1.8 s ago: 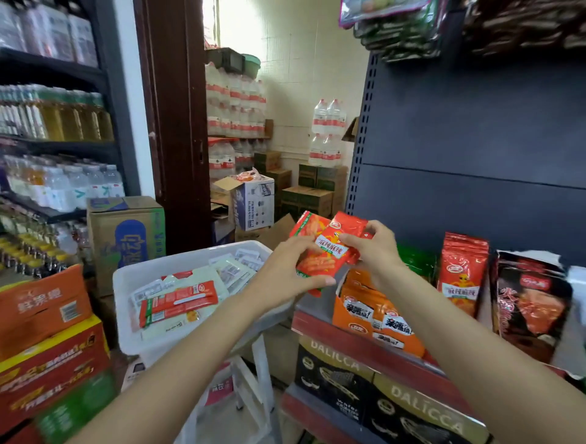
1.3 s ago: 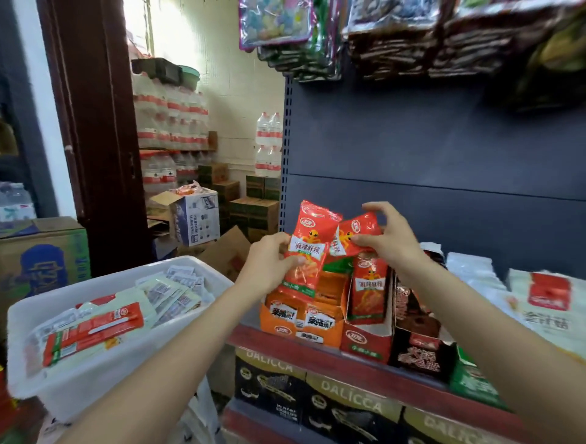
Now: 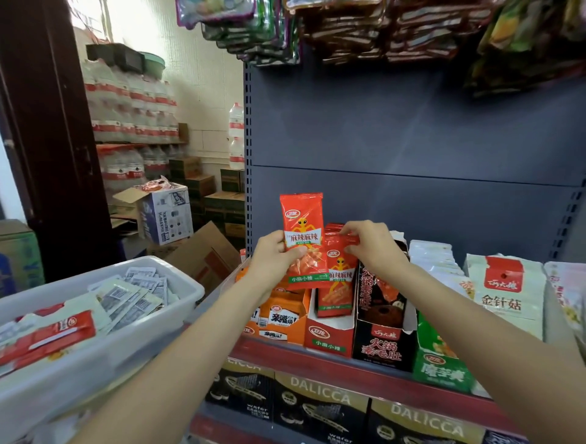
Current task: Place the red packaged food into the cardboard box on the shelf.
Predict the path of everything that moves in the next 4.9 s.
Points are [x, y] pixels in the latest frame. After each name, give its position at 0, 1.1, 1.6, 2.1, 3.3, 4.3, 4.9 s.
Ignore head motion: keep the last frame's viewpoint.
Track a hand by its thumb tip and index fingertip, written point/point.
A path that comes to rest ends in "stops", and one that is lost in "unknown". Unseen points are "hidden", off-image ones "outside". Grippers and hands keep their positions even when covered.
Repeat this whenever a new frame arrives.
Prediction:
red snack packet: [305, 240] [334, 282] stops
red snack packet: [44, 341] [44, 341] [44, 341] [67, 334] outside outside [150, 262]
red snack packet: hidden hidden hidden hidden hidden [61, 270] [168, 256]
left hand: [308, 243]/[303, 235] [325, 257]/[322, 233] [159, 283]/[160, 282] [55, 360]/[53, 321] outside outside [147, 248]/[157, 251]
right hand: [349, 244]/[339, 231] [351, 241]/[343, 237] [195, 275]/[188, 271] [98, 329]/[97, 301] [43, 322]/[41, 309] [68, 251]/[74, 259] [167, 246]/[135, 250]

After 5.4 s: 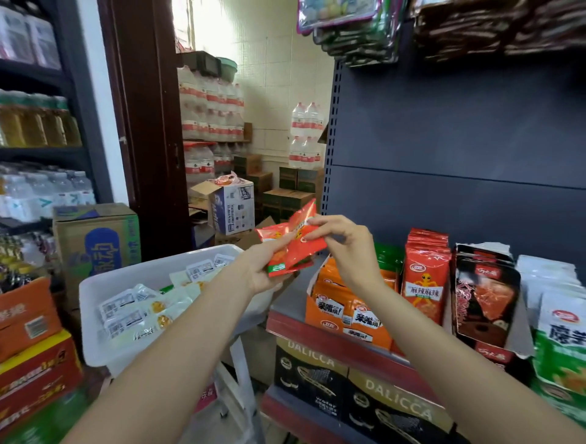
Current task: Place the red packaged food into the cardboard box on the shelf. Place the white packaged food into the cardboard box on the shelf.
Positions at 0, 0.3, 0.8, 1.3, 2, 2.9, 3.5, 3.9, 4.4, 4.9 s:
red snack packet: [279, 249] [293, 243] [372, 246] [379, 255] [391, 233] [445, 292] hidden hidden hidden hidden
red snack packet: [305, 234] [324, 243] [404, 243] [387, 258] [407, 243] [432, 294] [430, 299] stops
white enoki mushroom packet: hidden hidden hidden hidden hidden hidden hidden hidden [178, 321] [178, 299]
white enoki mushroom packet: hidden hidden hidden hidden hidden hidden hidden hidden [210, 292] [223, 287]
left hand: [298, 238]/[299, 245] [314, 238]/[312, 234] [360, 225]/[364, 229] [379, 235]/[370, 235] [384, 222]/[392, 226] [431, 265]/[425, 225] [357, 256]/[362, 246] [200, 281]/[199, 271] [193, 307]/[186, 285] [185, 266]/[176, 264]
right hand: [322, 235]/[305, 237] [328, 230]/[336, 213] [415, 229]/[391, 219] [389, 238]/[392, 213] [400, 232]/[421, 180] [428, 281]/[430, 246] [384, 261]/[376, 247] [236, 275]/[233, 264] [212, 308]/[223, 289] [237, 268]/[231, 269]

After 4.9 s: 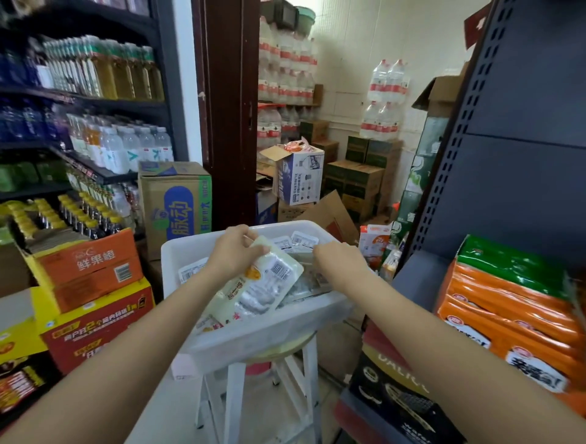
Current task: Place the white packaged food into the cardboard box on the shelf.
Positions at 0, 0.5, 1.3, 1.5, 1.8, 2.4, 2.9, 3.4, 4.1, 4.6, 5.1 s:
white enoki mushroom packet: [259, 282] [335, 251] outside outside outside hidden hidden outside outside stops
white enoki mushroom packet: [309, 275] [374, 207] outside outside outside hidden outside outside hidden hidden hidden
left hand: [269, 244]/[259, 241] [291, 206]/[284, 216] outside outside outside unknown
right hand: [328, 255]/[319, 255] [374, 223]/[366, 228] outside outside outside unknown

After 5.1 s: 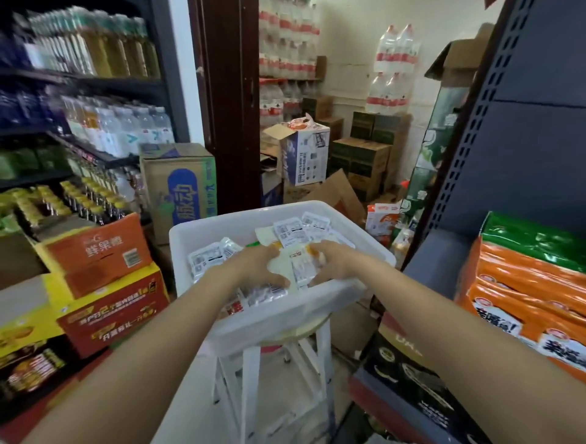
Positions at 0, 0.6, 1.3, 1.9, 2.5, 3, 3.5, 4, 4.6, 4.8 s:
white enoki mushroom packet: [266, 289] [264, 284] [274, 243] [378, 223] outside outside hidden outside outside outside
white enoki mushroom packet: [303, 264] [297, 256] [328, 225] [456, 196] outside outside hidden hidden hidden hidden
left hand: [289, 281]/[276, 250] [281, 276]/[267, 238] [270, 224]/[273, 242] [340, 193]/[342, 208] outside outside unknown
right hand: [308, 281]/[309, 241] [319, 251]/[323, 258] [342, 222]/[329, 215] [456, 215]/[436, 212] outside outside unknown

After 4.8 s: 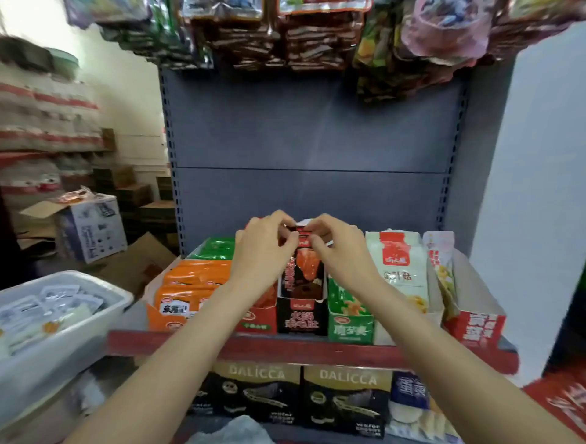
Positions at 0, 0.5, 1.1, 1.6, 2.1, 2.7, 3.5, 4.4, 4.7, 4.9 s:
white enoki mushroom packet: hidden hidden outside outside outside [105, 177] [196, 147] [402, 232] [400, 240] [399, 256]
white enoki mushroom packet: hidden hidden [9, 347] [14, 286] [23, 174] [120, 142] [207, 127] [404, 224] [402, 231] [402, 248]
left hand: [295, 229]/[297, 224] [2, 304]/[4, 314] outside outside outside [55, 202]/[94, 172] [196, 128]/[212, 131] [382, 228]/[377, 228] [381, 221]/[379, 216] [376, 232]/[377, 225]
right hand: [313, 234]/[304, 230] [50, 296]/[51, 284] [19, 360]/[34, 317] [39, 289]/[41, 286] [16, 189]/[18, 191] [113, 169]/[117, 160] [212, 149]/[213, 145] [413, 243]/[410, 233] [410, 243]/[411, 237] [415, 240]/[410, 235]

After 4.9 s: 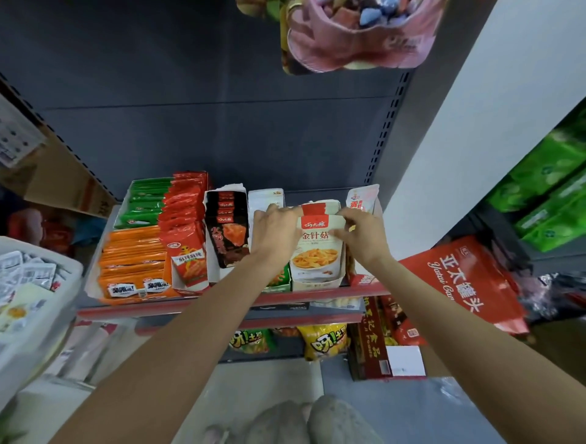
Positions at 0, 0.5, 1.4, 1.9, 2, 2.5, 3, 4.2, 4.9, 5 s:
white enoki mushroom packet: [317, 248] [312, 260] stops
white enoki mushroom packet: hidden hidden outside outside outside outside outside outside [250, 208] [281, 214]
white enoki mushroom packet: hidden hidden outside [10, 320] [8, 320] outside outside outside [252, 211] [283, 216]
left hand: [299, 220]/[303, 204] [281, 209]/[282, 203] outside outside outside outside outside outside [227, 218]/[235, 208] [257, 216]/[258, 214]
right hand: [334, 228]/[332, 218] [311, 212]/[308, 205] outside/[13, 290] [11, 309]/[24, 299] [12, 314]/[16, 303] [6, 287]/[5, 294] outside outside [262, 227]/[266, 208] [294, 226]/[293, 206]

